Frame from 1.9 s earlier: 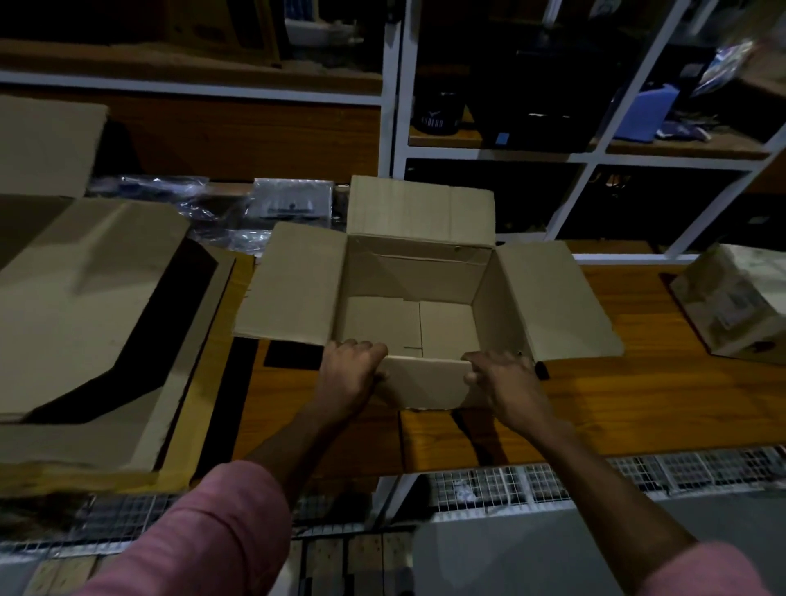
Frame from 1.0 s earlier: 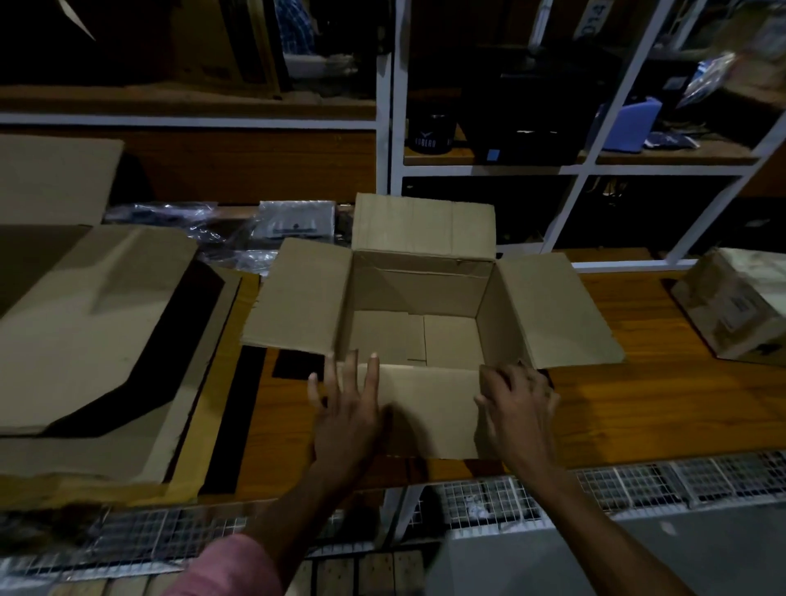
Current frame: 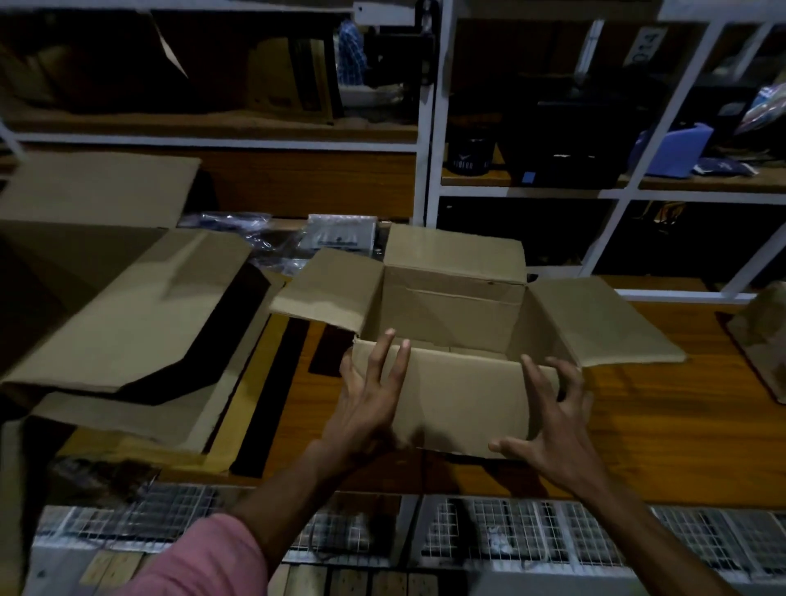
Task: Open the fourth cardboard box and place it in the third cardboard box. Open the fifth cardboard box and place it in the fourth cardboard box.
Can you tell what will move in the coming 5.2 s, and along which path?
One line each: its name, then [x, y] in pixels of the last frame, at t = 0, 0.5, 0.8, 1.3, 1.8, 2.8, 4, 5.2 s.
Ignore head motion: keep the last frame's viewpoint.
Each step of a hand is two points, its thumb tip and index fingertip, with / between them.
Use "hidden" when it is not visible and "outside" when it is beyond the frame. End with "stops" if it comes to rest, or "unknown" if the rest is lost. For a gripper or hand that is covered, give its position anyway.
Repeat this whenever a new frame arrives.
medium plain brown cardboard box: [450, 344] [381, 264] [170, 161] outside outside outside outside hidden
left hand: [423, 441]/[404, 338] [337, 379]/[303, 246] [165, 316]/[27, 118] unknown
right hand: [490, 446]/[522, 358] [436, 409]/[479, 280] [292, 357]/[300, 165] unknown

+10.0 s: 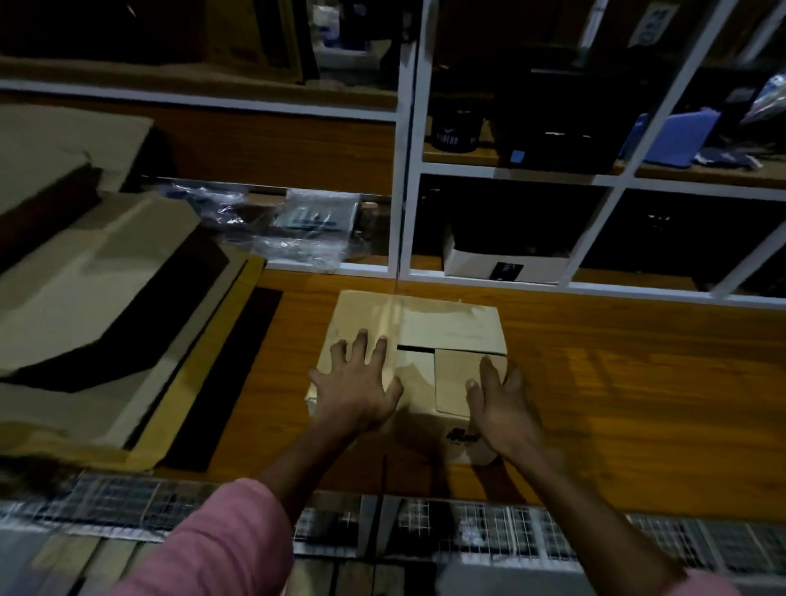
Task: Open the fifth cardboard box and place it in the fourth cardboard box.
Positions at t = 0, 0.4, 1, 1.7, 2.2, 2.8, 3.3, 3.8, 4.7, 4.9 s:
small pale cardboard box with tape marks: [411, 371] [418, 389] [414, 365] [416, 340] [417, 336] [415, 338] [415, 341] [399, 336] [401, 348] [408, 335]
left hand: [403, 373]/[381, 333] [405, 394]/[384, 348] [407, 379]/[387, 332] [411, 359]/[391, 315] [395, 333]/[392, 301] [335, 331]/[316, 329] [339, 348]/[342, 321] [364, 365]/[341, 297] [347, 339]/[336, 300] [356, 339]/[339, 301]
right hand: [474, 381]/[485, 363] [442, 410]/[455, 383] [442, 392]/[456, 370] [444, 367]/[458, 347] [405, 348]/[418, 315] [407, 345]/[421, 318] [419, 354]/[419, 344] [400, 328]/[414, 276] [417, 317]/[413, 303] [380, 330]/[387, 316]

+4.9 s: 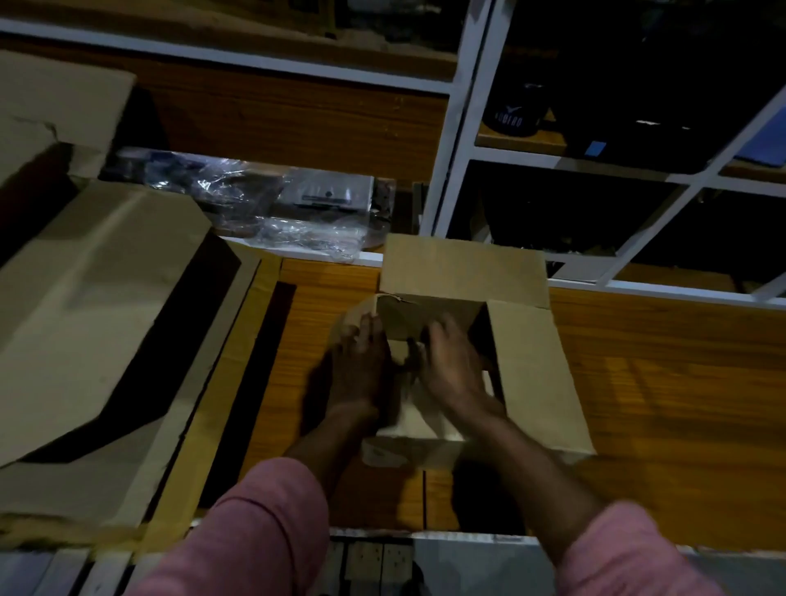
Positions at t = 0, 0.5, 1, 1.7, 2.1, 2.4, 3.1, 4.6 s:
small pale cardboard box with tape marks: [464, 369] [468, 375] [470, 382] [483, 379] [474, 400] [467, 385] [469, 394] [438, 220]
left hand: [395, 361]/[374, 316] [426, 393]/[410, 358] [425, 386]/[404, 366] [458, 342]/[460, 347] [448, 452]/[428, 432] [414, 438]/[415, 433] [406, 504]/[410, 413] [301, 382]/[251, 199]
right hand: [424, 353]/[429, 333] [541, 381]/[562, 367] [562, 401]/[562, 401] [564, 333]/[555, 343] [501, 463]/[484, 449] [494, 468]/[483, 450] [498, 501]/[542, 450] [502, 436]/[672, 272]

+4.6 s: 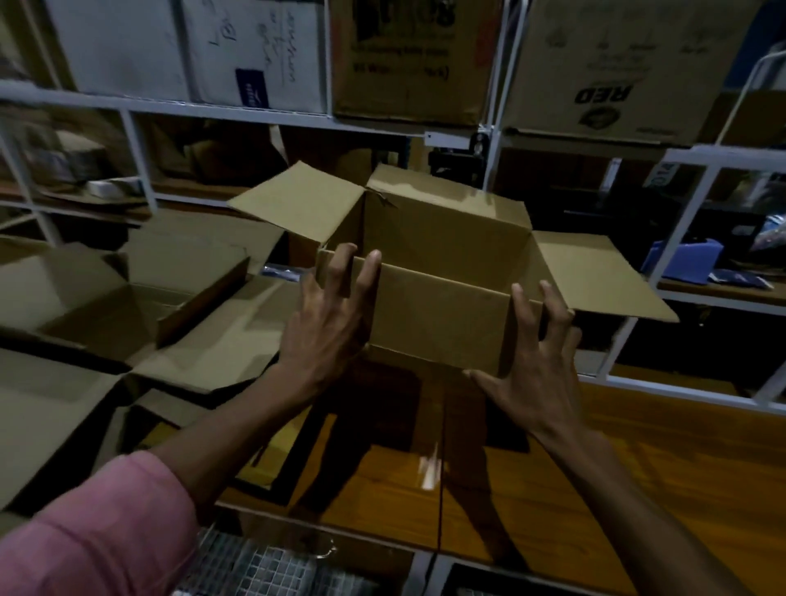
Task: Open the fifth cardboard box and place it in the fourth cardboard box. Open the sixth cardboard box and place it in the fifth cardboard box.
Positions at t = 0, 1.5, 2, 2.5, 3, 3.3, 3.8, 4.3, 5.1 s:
small pale cardboard box with tape marks: [436, 280] [84, 243] [103, 295] [78, 297] [99, 302] [92, 298] [92, 298] hidden hidden
left hand: [370, 344]/[373, 254] outside [2, 333]/[24, 272] outside [1, 315]/[33, 303] [57, 295]/[83, 279] [247, 353]/[263, 299] [505, 474]/[529, 402] outside
right hand: [465, 379]/[513, 287] [90, 316]/[78, 225] [74, 335]/[101, 280] [28, 292]/[54, 313] [87, 311]/[103, 330] [98, 296]/[135, 292] [244, 337]/[303, 307] [553, 492]/[623, 468] outside

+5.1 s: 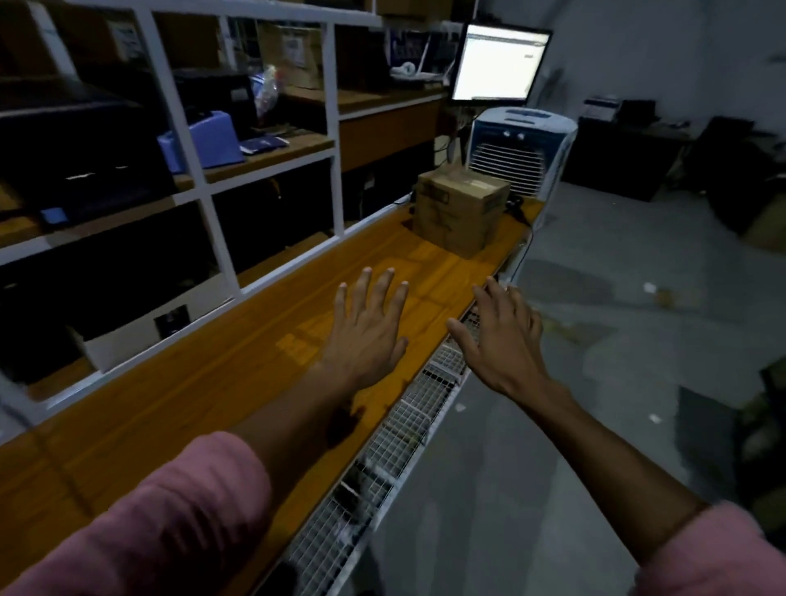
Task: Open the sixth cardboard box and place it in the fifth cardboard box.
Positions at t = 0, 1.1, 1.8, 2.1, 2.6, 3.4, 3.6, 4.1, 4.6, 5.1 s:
brown Aveeno baby cardboard box: [459, 209] [459, 209] [438, 205] [413, 230] [387, 231] [337, 290] [310, 305] [168, 424] [87, 516] [88, 576]
left hand: [409, 335]/[401, 279] [464, 237]/[458, 212] [448, 227]/[443, 217] [449, 221]/[433, 214] [424, 255]/[408, 250] [345, 250]/[326, 247] [300, 282]/[271, 281] [104, 421]/[46, 438] outside outside
right hand: [455, 318]/[477, 288] [466, 219]/[474, 204] [452, 234]/[449, 229] [455, 230]/[457, 219] [426, 250]/[427, 244] [396, 241]/[381, 230] [364, 252]/[346, 243] [218, 350]/[199, 334] [121, 460]/[117, 423] [39, 525]/[75, 497]

